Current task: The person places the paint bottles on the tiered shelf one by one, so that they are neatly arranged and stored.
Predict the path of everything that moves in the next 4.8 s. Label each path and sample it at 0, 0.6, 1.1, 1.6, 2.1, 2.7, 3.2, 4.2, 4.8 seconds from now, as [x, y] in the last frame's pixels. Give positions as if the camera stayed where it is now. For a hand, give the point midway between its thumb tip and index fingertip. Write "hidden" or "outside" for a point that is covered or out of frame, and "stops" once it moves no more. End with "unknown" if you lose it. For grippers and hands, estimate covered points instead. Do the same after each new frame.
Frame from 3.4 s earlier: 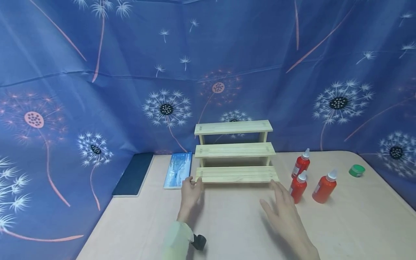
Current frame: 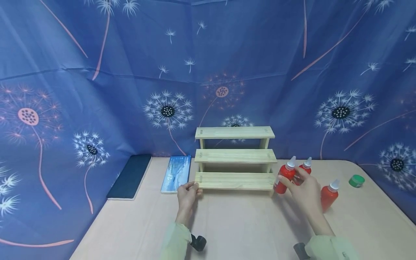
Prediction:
red paint bottle: [285, 177] [278, 157] [272, 142] [269, 131] [265, 121] [261, 119] stops
right hand: [292, 172] [284, 150] [279, 134] [274, 123] [271, 113] [267, 111] [266, 112] [275, 123] [288, 147]

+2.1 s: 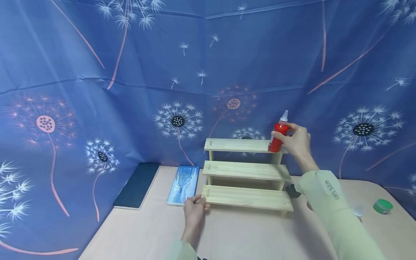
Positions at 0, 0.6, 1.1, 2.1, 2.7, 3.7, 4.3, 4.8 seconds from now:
right hand: [285, 126] [280, 123] [279, 124] [289, 136] [304, 164] [339, 228] [370, 239] [364, 223]

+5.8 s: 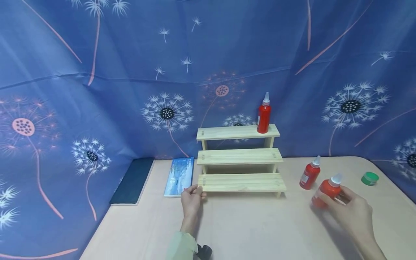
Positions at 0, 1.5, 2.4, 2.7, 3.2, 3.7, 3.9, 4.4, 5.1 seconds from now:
orange-red paint bottle: [327, 192] [257, 144] [246, 125] [244, 121] [241, 119] stops
right hand: [336, 189] [260, 141] [249, 122] [247, 118] [244, 115] [243, 114] [243, 115] [246, 117] [261, 141]

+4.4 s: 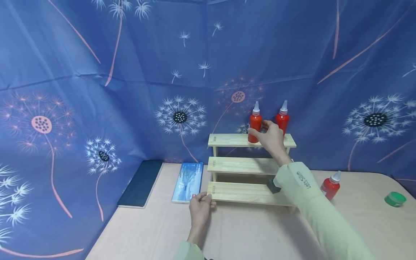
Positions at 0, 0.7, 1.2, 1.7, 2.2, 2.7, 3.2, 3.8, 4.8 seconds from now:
red paint bottle: [330, 187] [330, 187] [330, 187] [330, 187] [330, 187] [330, 187] [331, 190] [330, 189] [327, 199]
right hand: [262, 124] [277, 151] [293, 178] [312, 200] [335, 203] [349, 200] [344, 190] [336, 187] [333, 195]

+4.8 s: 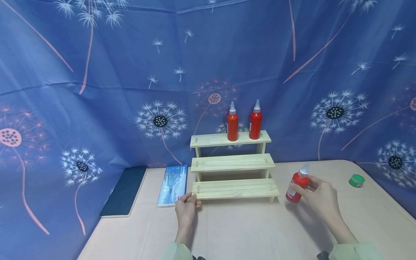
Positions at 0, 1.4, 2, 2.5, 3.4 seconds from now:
red paint bottle: [297, 186] [239, 157] [226, 146] [217, 138] [208, 128]
right hand: [303, 182] [241, 152] [227, 141] [219, 133] [210, 123]

